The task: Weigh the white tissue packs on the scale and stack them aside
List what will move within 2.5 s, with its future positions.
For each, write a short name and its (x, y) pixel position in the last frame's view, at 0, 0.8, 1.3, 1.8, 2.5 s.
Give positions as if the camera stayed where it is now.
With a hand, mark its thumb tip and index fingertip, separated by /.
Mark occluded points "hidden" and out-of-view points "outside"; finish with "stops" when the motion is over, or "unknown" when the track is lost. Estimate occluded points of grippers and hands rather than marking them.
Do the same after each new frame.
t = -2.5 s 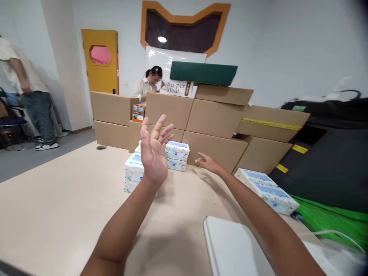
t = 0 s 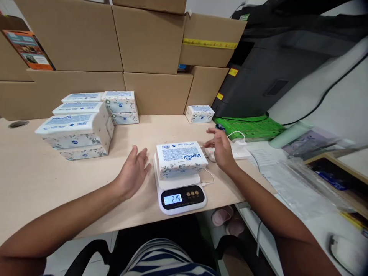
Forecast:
white floral tissue pack: (181, 159) (181, 159) (181, 159) (181, 159) (142, 131)
left hand: (132, 143)/(147, 145) (134, 149)/(141, 135) (136, 148)/(142, 135) (127, 145)/(132, 130) unknown
right hand: (216, 131)/(207, 129) (221, 129)/(203, 123) (222, 128)/(202, 125) (241, 142)/(227, 134) (141, 140)/(141, 122)

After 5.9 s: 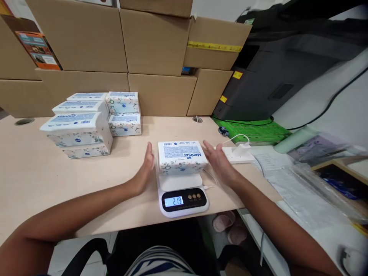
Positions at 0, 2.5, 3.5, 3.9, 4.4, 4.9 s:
white floral tissue pack: (182, 156) (126, 107) (120, 116) (123, 112) stops
right hand: (218, 138)/(197, 137) (132, 118)/(149, 84) (128, 125)/(131, 107) (171, 142)/(173, 127) (190, 144)/(196, 128) (191, 144)/(198, 127)

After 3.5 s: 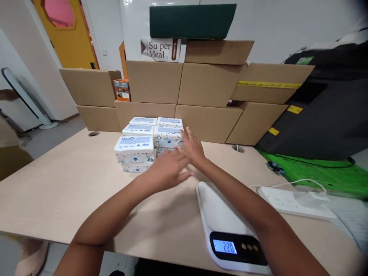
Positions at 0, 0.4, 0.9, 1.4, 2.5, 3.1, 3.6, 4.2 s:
left hand: (191, 173)/(190, 166) (152, 150)/(145, 142) (151, 150)/(144, 142) (167, 147)/(162, 135) (210, 193)/(204, 179) (209, 191)/(205, 179) (208, 187)/(205, 179) (206, 173)/(206, 180)
right hand: (176, 146)/(180, 130) (223, 171)/(225, 156) (247, 178)/(258, 163) (246, 178)/(259, 162) (241, 179)/(237, 162) (242, 179)/(239, 161) (246, 175)/(243, 160) (235, 180)/(235, 171)

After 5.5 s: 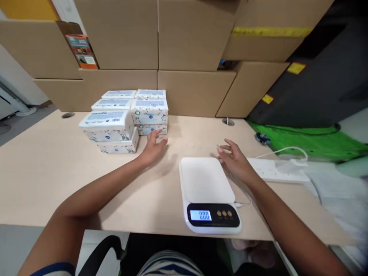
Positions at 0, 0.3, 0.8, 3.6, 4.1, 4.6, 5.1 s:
white floral tissue pack: (149, 112) (149, 112) (149, 112) (212, 119) stops
left hand: (166, 139)/(162, 131) (155, 132)/(145, 124) (147, 127)/(145, 127) (184, 136)/(185, 139) (180, 135)/(181, 137) (177, 137)/(178, 137) (177, 137)/(178, 137)
right hand: (217, 148)/(221, 138) (182, 130)/(184, 118) (163, 101)/(176, 92) (210, 122)/(212, 117) stops

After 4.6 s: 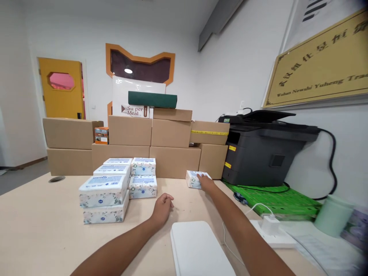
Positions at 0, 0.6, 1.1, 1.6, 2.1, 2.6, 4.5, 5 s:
white floral tissue pack: (143, 186) (143, 186) (143, 186) (143, 186) (143, 186) (145, 182) (211, 237) (210, 234)
white floral tissue pack: (198, 179) (200, 181) (201, 180) (203, 181) (202, 180) (201, 180) (209, 179) (209, 179)
left hand: (173, 200)/(173, 201) (172, 201)/(174, 201) (170, 201)/(171, 200) (165, 197)/(158, 192) unknown
right hand: (198, 186)/(199, 180) (198, 186)/(200, 180) (200, 189)/(201, 182) (205, 192)/(204, 178) (204, 196)/(204, 178) (200, 191)/(201, 177) (267, 258)/(234, 225) (245, 215)/(213, 202)

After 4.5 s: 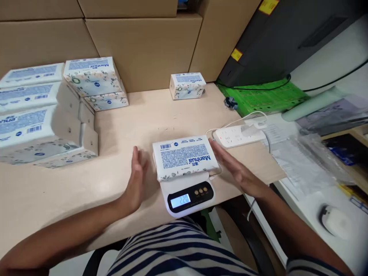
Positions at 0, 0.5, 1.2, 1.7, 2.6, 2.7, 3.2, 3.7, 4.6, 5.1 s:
white floral tissue pack: (185, 157) (184, 156) (190, 153) (190, 153) (190, 153) (190, 153) (190, 153) (189, 110) (183, 65) (186, 71)
right hand: (238, 173)/(211, 141) (234, 140)/(192, 122) (238, 130)/(213, 113) (238, 126)/(213, 111) (237, 123)/(211, 116) (238, 123)/(212, 115) (238, 141)/(229, 112) (214, 121)/(209, 95) (193, 83)/(200, 60) (176, 144)/(175, 132)

